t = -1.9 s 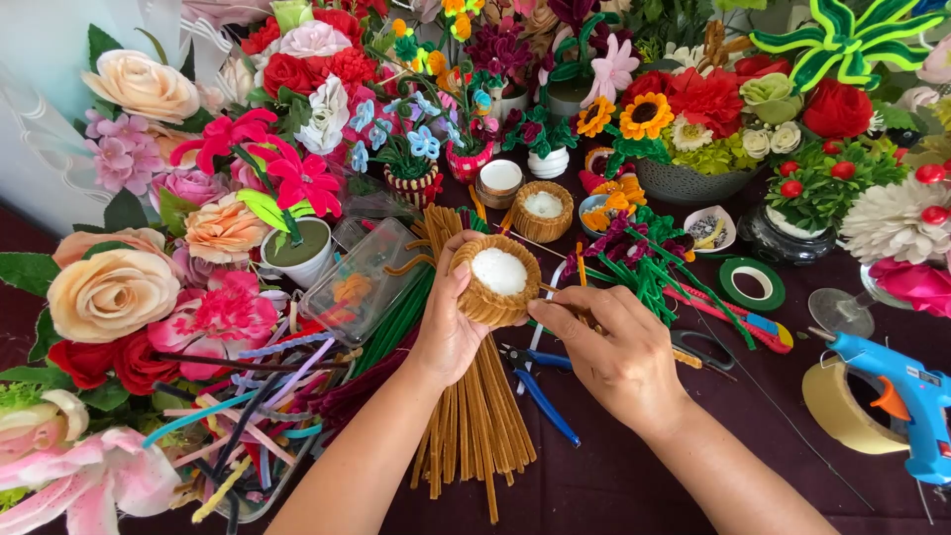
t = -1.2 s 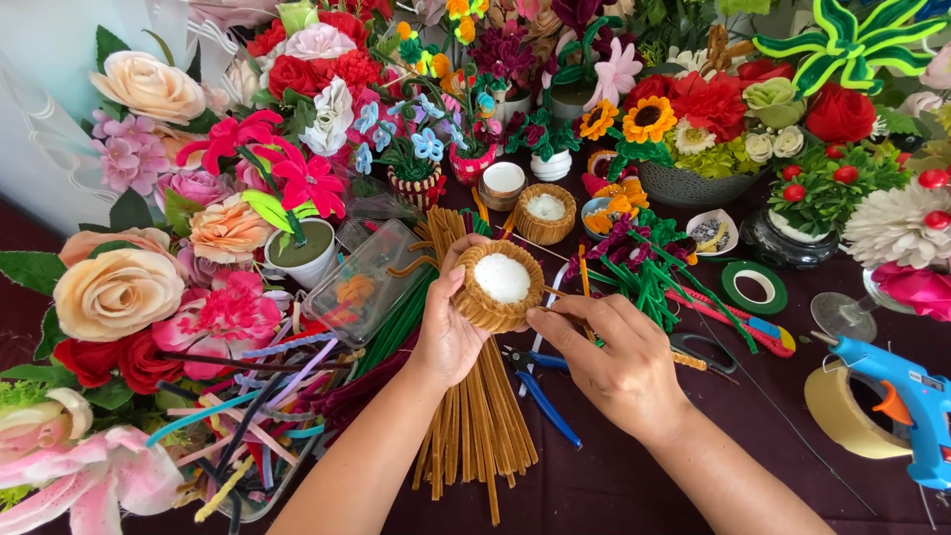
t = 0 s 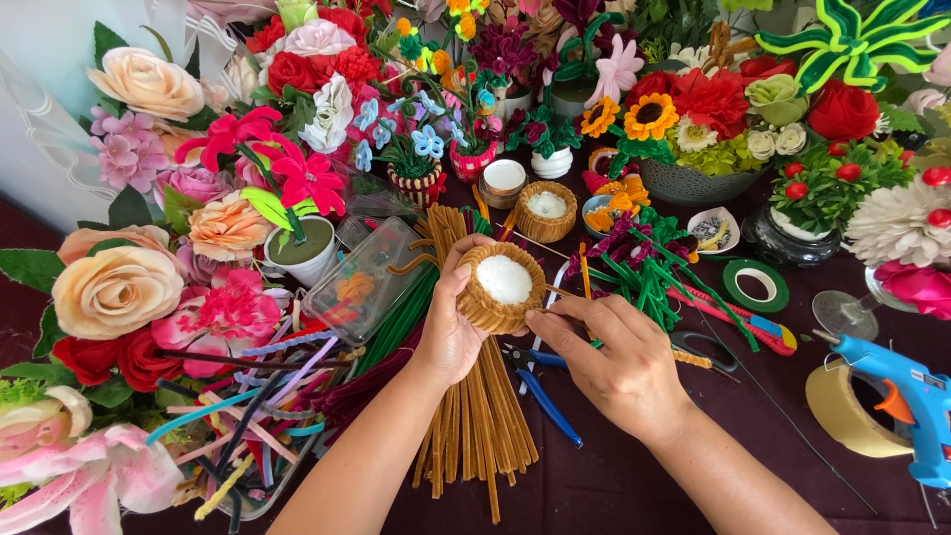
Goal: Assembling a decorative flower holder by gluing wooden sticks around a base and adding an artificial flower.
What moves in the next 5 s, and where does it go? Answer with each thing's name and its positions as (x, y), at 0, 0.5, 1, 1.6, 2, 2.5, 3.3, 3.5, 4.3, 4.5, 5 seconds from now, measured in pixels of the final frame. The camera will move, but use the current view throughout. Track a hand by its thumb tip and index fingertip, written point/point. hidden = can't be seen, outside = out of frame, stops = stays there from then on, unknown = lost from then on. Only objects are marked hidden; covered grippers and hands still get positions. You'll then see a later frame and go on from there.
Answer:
brown pipe-cleaner basket pot: (501, 288) (502, 290) (501, 292) (509, 283) (515, 274) (516, 279) (519, 281) (520, 283) (528, 282) (527, 283) (545, 304)
twisted brown pipe-cleaner strand: (585, 322) (585, 324) (584, 324) (591, 315) (595, 317) (607, 323) (606, 318) (605, 318) (616, 320) (616, 321) (743, 258)
left hand: (464, 263)/(489, 245) (462, 263)/(491, 248) (462, 264)/(491, 249) (516, 312)/(489, 246) (537, 318)/(491, 230) (537, 323)/(486, 239) (539, 320)/(488, 233) (544, 320)/(501, 243) (550, 325)/(547, 268) (549, 326)/(550, 264) (560, 351)/(565, 291)
right hand: (558, 310)/(535, 320) (556, 312)/(535, 322) (557, 314)/(533, 322) (568, 305)/(542, 304) (568, 307)/(539, 301) (565, 311)/(538, 304) (574, 303)/(547, 300) (574, 300)/(550, 299) (580, 295)/(560, 290) (577, 295)/(574, 305) (614, 280)/(592, 292)

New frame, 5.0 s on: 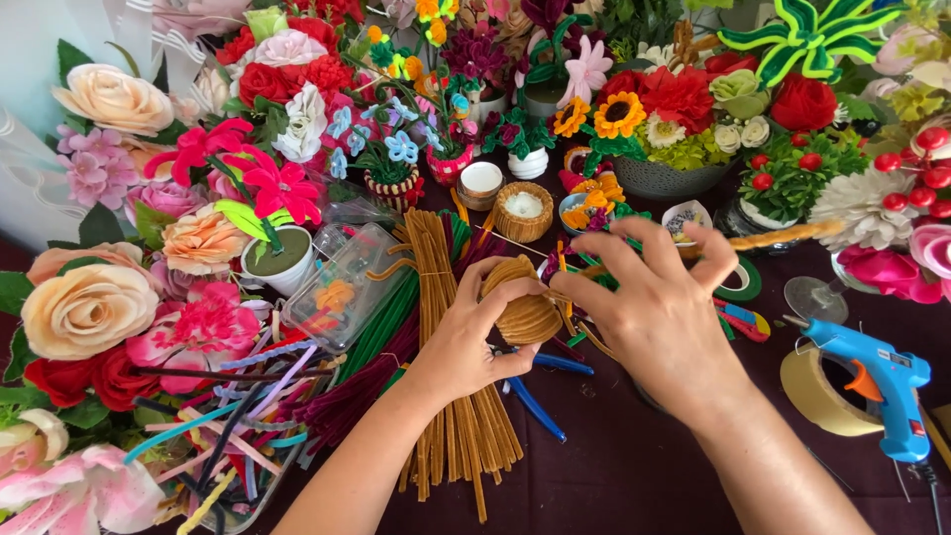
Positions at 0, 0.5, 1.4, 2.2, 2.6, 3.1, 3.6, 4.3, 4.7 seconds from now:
brown pipe-cleaner basket pot: (522, 302) (536, 320) (510, 291) (508, 289) (502, 291) stops
twisted brown pipe-cleaner strand: (706, 248) (637, 179) (544, 136) (569, 132) (591, 143) (595, 146) (595, 141) (582, 134) (606, 151)
blue hot glue gun: (878, 370) (878, 370) (881, 371) (663, 318) (615, 319) (608, 322) (615, 324) stops
left hand: (539, 348)/(541, 288) (536, 345)/(537, 282) (524, 321)/(502, 253) (526, 318)/(505, 260) stops
right hand: (586, 275)/(565, 288) (624, 283)/(592, 232) (889, 387)/(893, 418) (663, 363)/(667, 310) (609, 370)/(645, 293) (602, 367)/(623, 294) (609, 370)/(627, 298) stops

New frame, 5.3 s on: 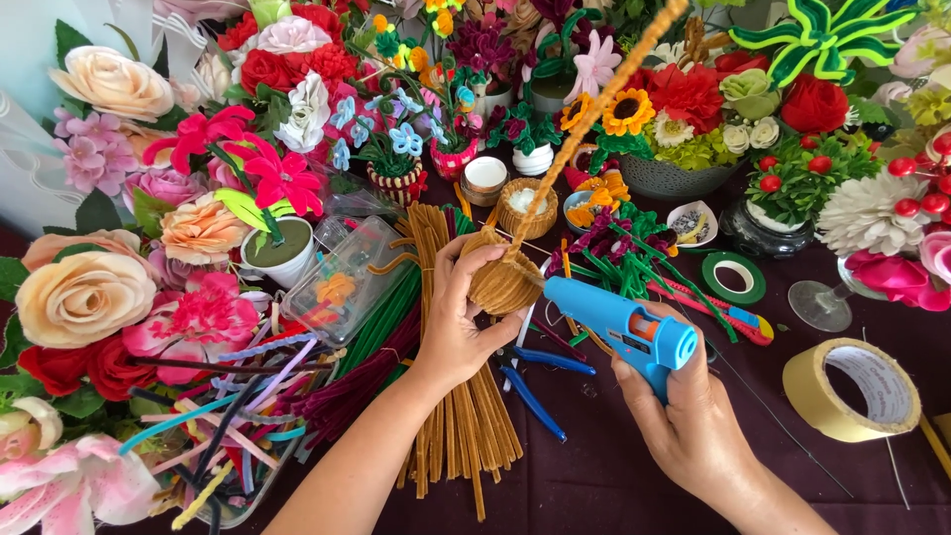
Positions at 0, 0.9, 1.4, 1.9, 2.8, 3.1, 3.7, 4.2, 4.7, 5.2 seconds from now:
twisted brown pipe-cleaner strand: (587, 120) (547, 114) (516, 113) (529, 113) (514, 109) (504, 109) (484, 105) (493, 101) (544, 102) (662, 187)
blue hot glue gun: (629, 328) (634, 330) (636, 329) (628, 329) (636, 328) (635, 329) (637, 328) (808, 350) (874, 367) (904, 382)
left hand: (523, 314)/(501, 254) (519, 311)/(493, 253) (516, 310)/(489, 251) (514, 309)/(487, 247) (510, 310)/(481, 243) (508, 307)/(476, 242) (507, 306)/(477, 242) (507, 304)/(474, 240) (516, 313)/(492, 254) (529, 321)/(516, 272)
right hand: (619, 377)/(645, 305) (626, 377)/(653, 307) (628, 377)/(650, 310) (620, 377)/(641, 309) (629, 376)/(654, 307) (626, 376)/(651, 307) (632, 380)/(655, 306) (813, 371)/(782, 361) (874, 370)/(885, 410) (711, 334)/(690, 315)

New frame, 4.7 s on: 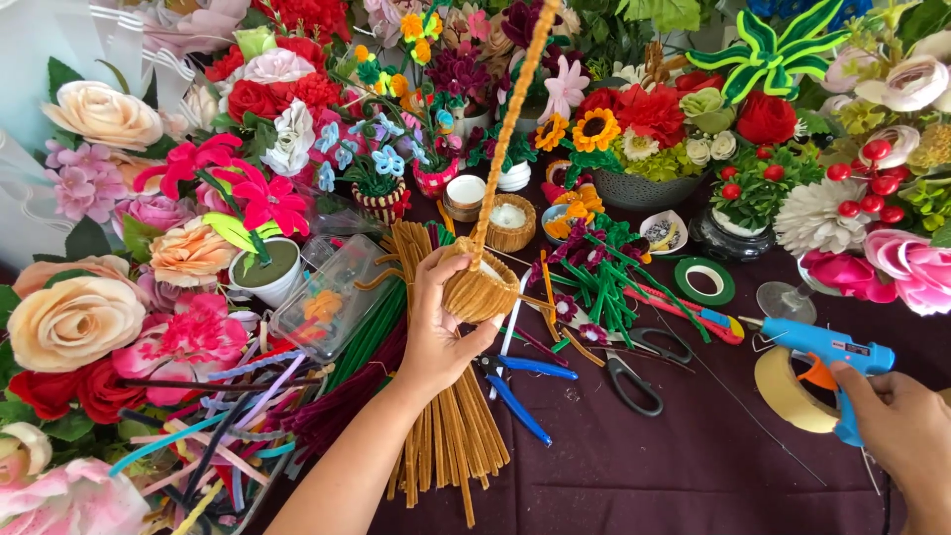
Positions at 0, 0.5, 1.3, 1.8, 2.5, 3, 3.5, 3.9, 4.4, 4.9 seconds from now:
brown pipe-cleaner basket pot: (480, 285) (481, 289) (457, 279) (466, 279) (473, 284) (471, 283) (464, 287) (464, 291) (507, 351) (511, 361)
twisted brown pipe-cleaner strand: (511, 122) (623, 196) (517, 301) (526, 301) (539, 306) (541, 315) (529, 325) (515, 334) (522, 455) (521, 468)
left hand: (495, 320)/(469, 265) (508, 328)/(492, 280) (483, 309)/(443, 263) (479, 315)/(443, 258) (473, 319)/(448, 250) (469, 322)/(443, 231) (474, 330)/(444, 236) (489, 330)/(449, 236) (511, 400)/(532, 274) (502, 408)/(535, 299)
right hand: (838, 362)/(852, 401) (668, 328)/(647, 311) (532, 323)/(507, 305) (534, 316)/(511, 299) (539, 303)/(512, 304) (527, 310)/(506, 311) (518, 325)/(491, 320) (506, 332)/(494, 332) (526, 328)/(513, 306) (520, 334)/(511, 322)

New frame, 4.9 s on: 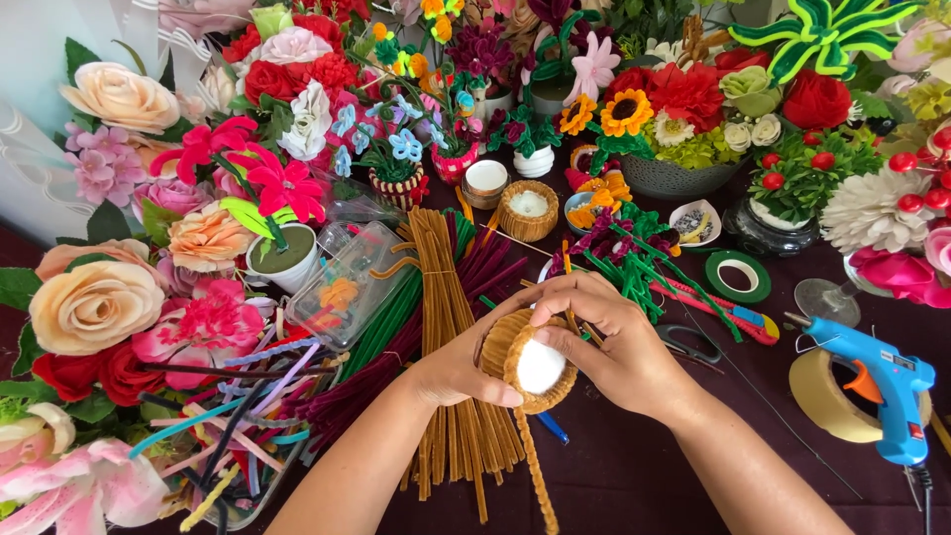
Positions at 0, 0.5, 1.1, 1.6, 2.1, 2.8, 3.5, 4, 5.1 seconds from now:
brown pipe-cleaner basket pot: (529, 360) (528, 355) (526, 357) (525, 358) (502, 303) (506, 307) (511, 299) (539, 269) (529, 281)
twisted brown pipe-cleaner strand: (536, 471) (529, 470) (529, 471) (527, 468) (573, 411) (557, 349) (568, 357) (582, 331) (572, 331)
left hand: (518, 409)/(556, 295) (515, 409)/(557, 279) (515, 403)/(557, 282) (515, 400)/(555, 286) (506, 333)/(508, 242) (490, 337)/(515, 248) (466, 290)/(504, 238) (470, 265)/(468, 251) (469, 270)/(480, 256)
right hand: (540, 332)/(530, 320) (567, 307)/(562, 299) (538, 333)/(530, 317) (539, 330)/(527, 319) (506, 366)/(517, 332) (518, 346)/(519, 335) (539, 314)/(534, 315) (568, 282)/(565, 286) (555, 289)/(552, 296)

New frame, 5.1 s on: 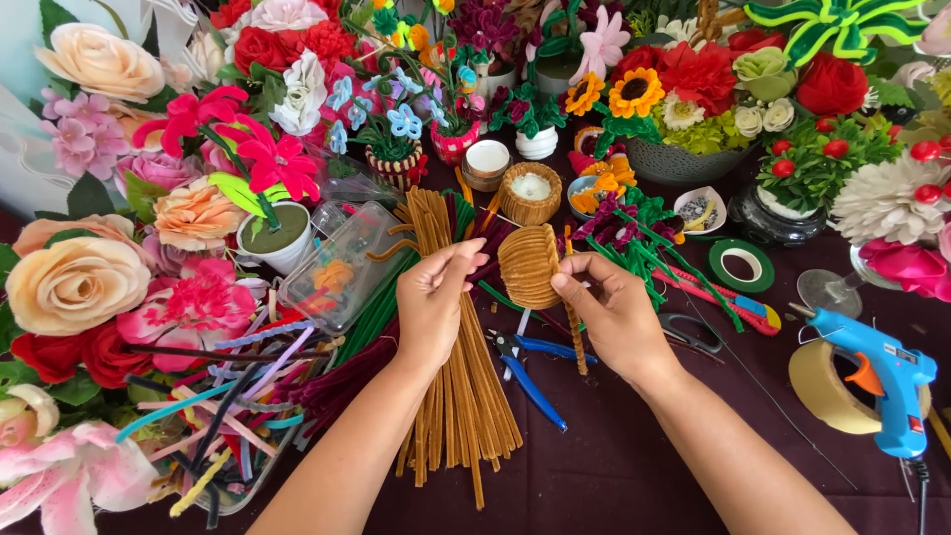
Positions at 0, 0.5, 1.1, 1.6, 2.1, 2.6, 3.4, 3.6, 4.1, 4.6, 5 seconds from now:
brown pipe-cleaner basket pot: (530, 267) (520, 284) (519, 282) (525, 291) (537, 315) (540, 318) (537, 318) (528, 305) (517, 286) stops
twisted brown pipe-cleaner strand: (574, 320) (564, 343) (570, 341) (574, 332) (599, 234) (609, 218) (612, 222) (583, 210) (568, 190) (573, 182) (572, 182)
blue hot glue gun: (883, 364) (883, 364) (883, 364) (883, 364) (883, 364) (883, 364) (883, 364) (883, 364) (883, 363) (901, 359) (784, 337)
left hand: (469, 255)/(481, 240) (535, 318)/(536, 262) (535, 325)/(541, 268) (545, 328)/(536, 256) (549, 353)/(549, 276) (548, 360)/(554, 276) (547, 364)/(547, 278) (545, 345)/(534, 263) (537, 320)/(518, 238) stops
right hand: (557, 276)/(554, 283) (540, 286)/(535, 288) (542, 285)/(534, 279) (556, 288)/(547, 260) (561, 272)/(564, 275) (577, 260)/(577, 264) (585, 259)/(577, 257) (659, 283)/(652, 286) (889, 384)/(913, 397) (909, 389)/(920, 382) (758, 377)/(732, 351)

